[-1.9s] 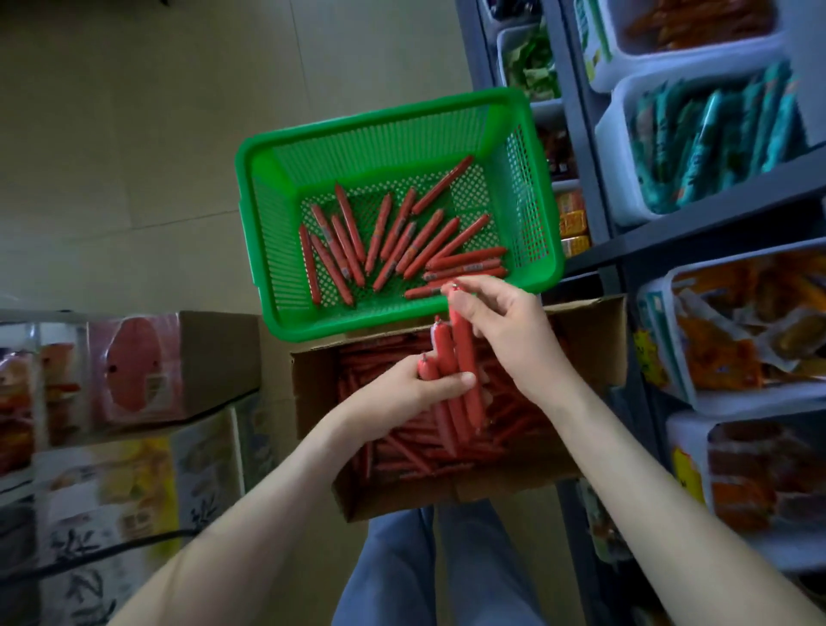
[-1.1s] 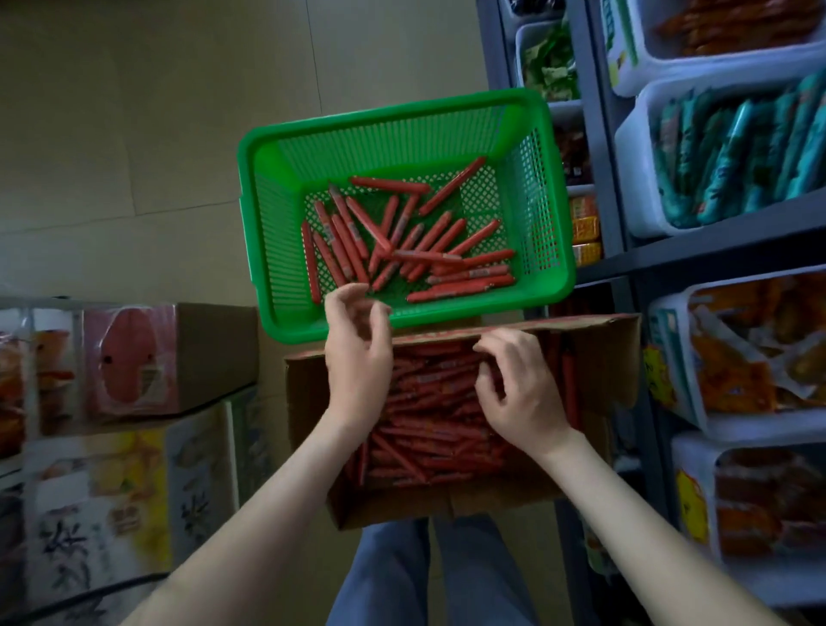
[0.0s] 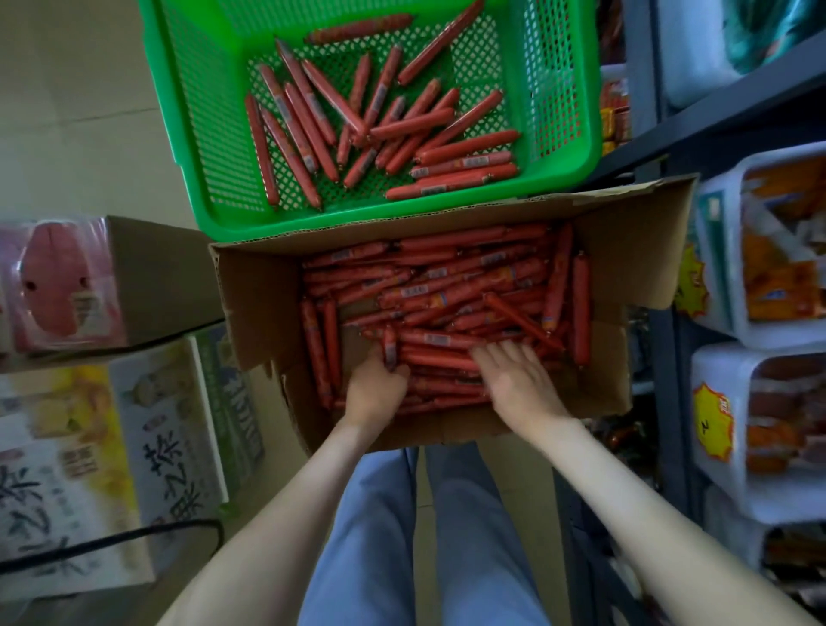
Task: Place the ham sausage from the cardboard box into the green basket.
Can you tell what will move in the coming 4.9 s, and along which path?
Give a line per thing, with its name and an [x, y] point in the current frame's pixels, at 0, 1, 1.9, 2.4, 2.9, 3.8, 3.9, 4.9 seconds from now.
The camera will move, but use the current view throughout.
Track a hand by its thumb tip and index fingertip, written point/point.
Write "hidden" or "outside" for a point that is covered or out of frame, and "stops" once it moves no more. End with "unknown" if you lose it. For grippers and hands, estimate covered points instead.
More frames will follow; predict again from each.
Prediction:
red ham sausage: [388, 351] [451, 315] [350, 66] hidden hidden hidden hidden hidden
red ham sausage: hidden [488, 302] [361, 97] [371, 51] stops
bunch of red ham sausages: hidden hidden hidden hidden [481, 329] [419, 360] [442, 361] [415, 355]
left hand: [402, 363]/[392, 348] [468, 297]/[488, 287] [355, 98]/[329, 60] [468, 302]/[470, 283] [498, 340]/[487, 314] [455, 349]/[456, 350] [465, 356]/[473, 360] [425, 367]/[419, 354]
right hand: [494, 375]/[477, 360] [502, 300]/[498, 311] [516, 219]/[487, 214] [508, 296]/[521, 278] [537, 315]/[540, 306] [479, 357]/[483, 352] [460, 365]/[451, 363] [461, 384]/[455, 363]

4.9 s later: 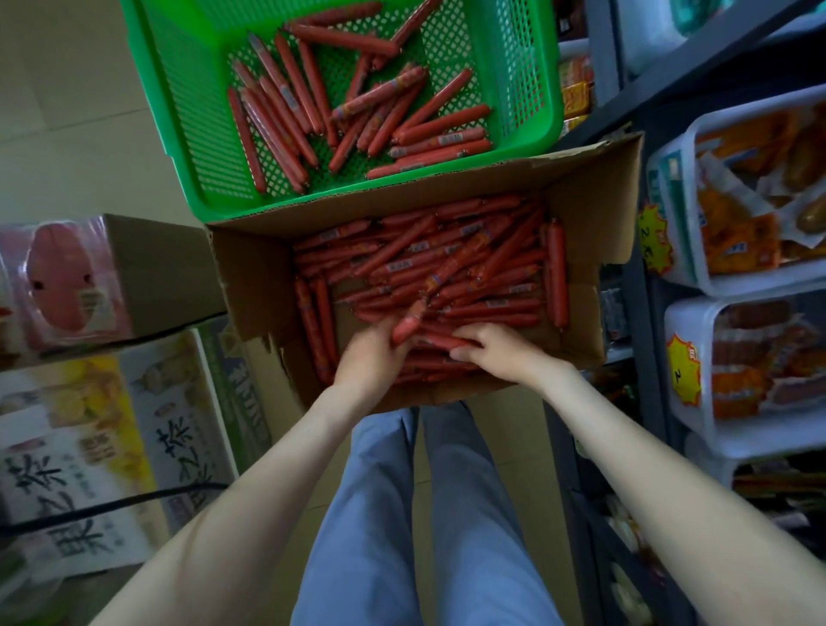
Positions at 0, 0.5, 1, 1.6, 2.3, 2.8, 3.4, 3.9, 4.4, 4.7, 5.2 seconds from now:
bunch of red ham sausages: [405, 328] [415, 351] [408, 326] [325, 110] [325, 125] stops
bunch of red ham sausages: hidden hidden hidden hidden hidden hidden hidden hidden [418, 349] [371, 306] [326, 315]
left hand: [412, 334]/[406, 323] [417, 359]/[419, 332] [446, 321]/[450, 328] [335, 99]/[333, 120] [341, 302]/[311, 260] [363, 300]/[353, 291] [302, 334]/[307, 320] [314, 341]/[318, 329] [387, 369]/[378, 331] [367, 345]/[360, 306] [345, 328]/[340, 324]
right hand: [448, 348]/[442, 332] [484, 318]/[485, 320] [439, 267]/[436, 238] [454, 203]/[427, 193] [401, 248]/[377, 221] [398, 285]/[382, 250] [346, 256]/[337, 248] [379, 270]/[359, 253] [433, 329]/[401, 292] [449, 238]/[452, 212] [414, 273]/[402, 253]

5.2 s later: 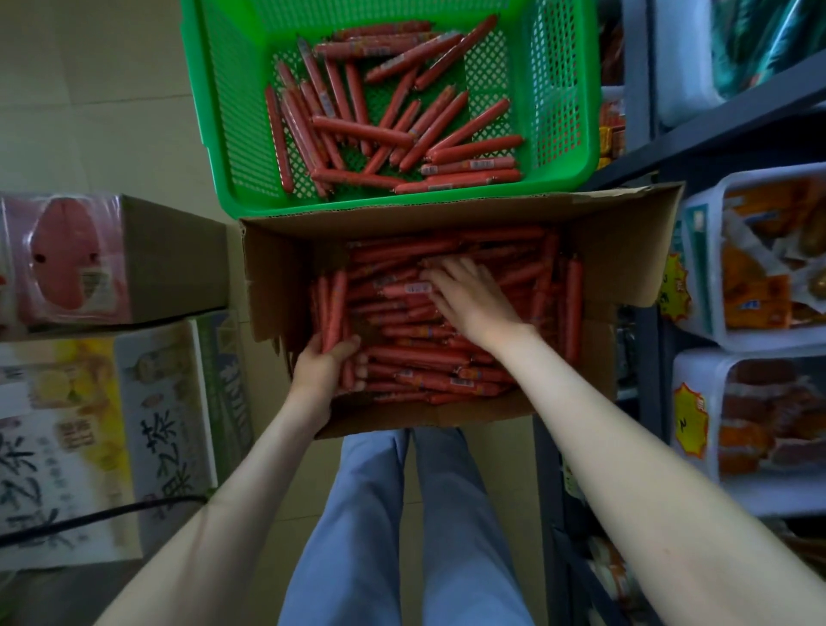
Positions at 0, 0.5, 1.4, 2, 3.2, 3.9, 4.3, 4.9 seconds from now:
bunch of red ham sausages: [336, 323] [358, 324] [392, 172] [333, 117] [333, 117] [333, 117] [333, 117] hidden
pair of red ham sausages: hidden [425, 303] [486, 86] [431, 100] stops
bunch of red ham sausages: hidden hidden hidden hidden hidden hidden [453, 339] [267, 359]
left hand: [358, 340]/[353, 335] [378, 347]/[380, 337] [421, 170]/[432, 164] [355, 136]/[356, 117] [489, 330]/[505, 301] [499, 321]/[491, 310] [444, 357]/[448, 365] [290, 379]/[305, 345]
right hand: [435, 292]/[423, 271] [435, 315]/[430, 278] [436, 18]/[429, 23] [476, 142]/[469, 108] [534, 328]/[533, 331] [544, 349]/[556, 322] [455, 316]/[464, 307] [359, 360]/[350, 352]

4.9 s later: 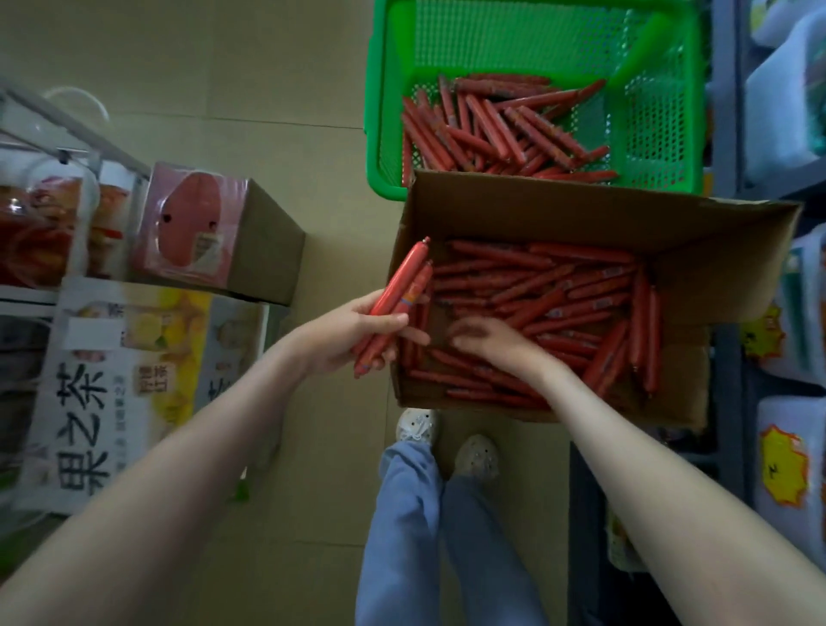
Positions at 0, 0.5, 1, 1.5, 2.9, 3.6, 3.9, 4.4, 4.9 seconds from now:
bunch of red ham sausages: [394, 306] [396, 330] [416, 333] [541, 202] hidden hidden hidden hidden hidden
pair of red ham sausages: hidden [454, 353] [473, 359] [641, 171] hidden hidden hidden hidden hidden
bunch of red ham sausages: hidden hidden hidden hidden [609, 361] [561, 351] [519, 333] [478, 301] [444, 288]
left hand: [415, 324]/[425, 302] [408, 366]/[424, 331] [432, 362]/[442, 333] [566, 236]/[572, 210] [503, 321]/[525, 281] [496, 318]/[498, 278] [522, 333]/[504, 328] [474, 336]/[454, 302] [443, 322]/[446, 270]
right hand: [452, 341]/[442, 334] [457, 383]/[437, 363] [470, 370]/[456, 358] [645, 133]/[649, 124] [592, 356]/[657, 343] [545, 362]/[574, 337] [513, 359]/[518, 339] [519, 370]/[519, 331] [522, 379]/[519, 344]

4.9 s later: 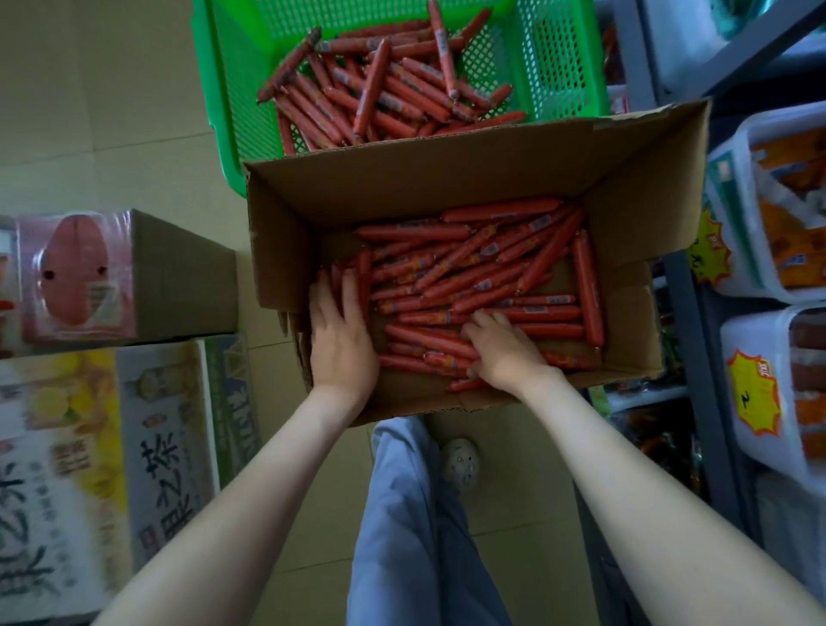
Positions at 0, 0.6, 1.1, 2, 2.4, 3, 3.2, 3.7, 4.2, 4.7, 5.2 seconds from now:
red ham sausage: hidden hidden hidden hidden [474, 311] [450, 266] [456, 269] [399, 261] [387, 273] stops
red ham sausage: hidden hidden hidden [502, 350] [489, 328] [494, 291] [481, 286] [418, 283] [392, 310] stops
left hand: [360, 323]/[347, 266] [417, 375]/[429, 311] [428, 351]/[433, 311] [456, 369]/[462, 291] [487, 340]/[470, 290] [461, 303]/[460, 285] [475, 318]/[466, 295] [398, 314]/[371, 271] [480, 319]/[497, 271] [459, 323]/[492, 277] [448, 314]/[454, 264]
right hand: [466, 363]/[458, 325] [549, 344]/[530, 320] [523, 325]/[517, 291] [493, 361]/[499, 319] [475, 321]/[480, 300] [487, 243]/[497, 225] [509, 217]/[496, 218] [555, 309]/[600, 283] [558, 322]/[589, 289] [542, 303]/[565, 267] [547, 316]/[544, 299]

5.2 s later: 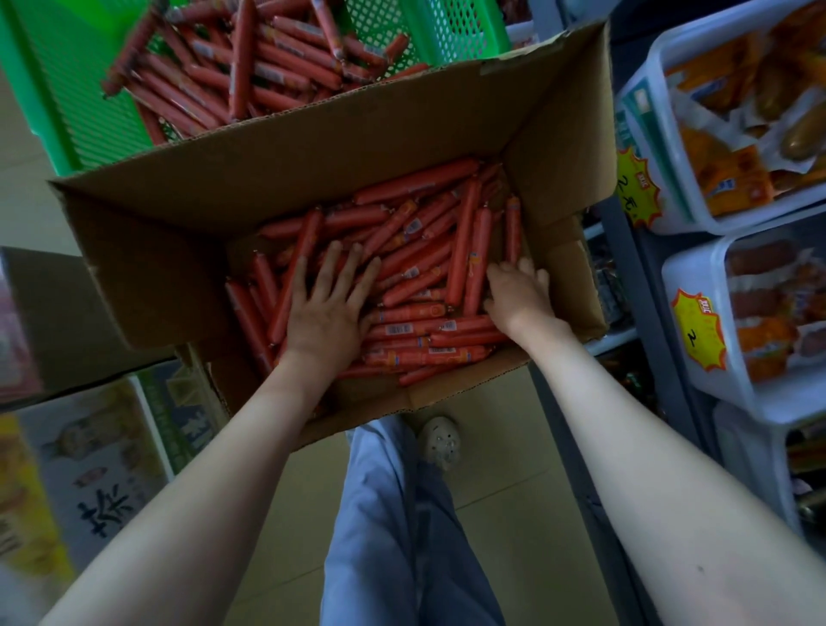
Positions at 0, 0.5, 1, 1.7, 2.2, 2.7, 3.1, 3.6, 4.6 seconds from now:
pair of red ham sausages: hidden [453, 278] [356, 271] [376, 307] [336, 333] [326, 341] [327, 343] [315, 345] [313, 350]
red ham sausage: hidden hidden hidden hidden [458, 296] [497, 280] [490, 319] hidden hidden
red ham sausage: hidden hidden hidden hidden hidden hidden [422, 351] [437, 320] [466, 310]
left hand: [381, 307]/[376, 250] [444, 326]/[433, 273] [369, 270]/[356, 259] [401, 302]/[401, 289] [362, 319]/[358, 311] [345, 316]/[350, 316] [344, 317]/[344, 317] [335, 321]/[332, 321] [339, 326]/[334, 329]
right hand: [488, 288]/[483, 270] [467, 275]/[463, 261] [456, 236]/[443, 202] [420, 312]/[423, 267] [467, 312]/[463, 294] [440, 354]/[430, 320] [459, 362]/[431, 334] [475, 306]/[457, 290] [460, 349]/[451, 328]

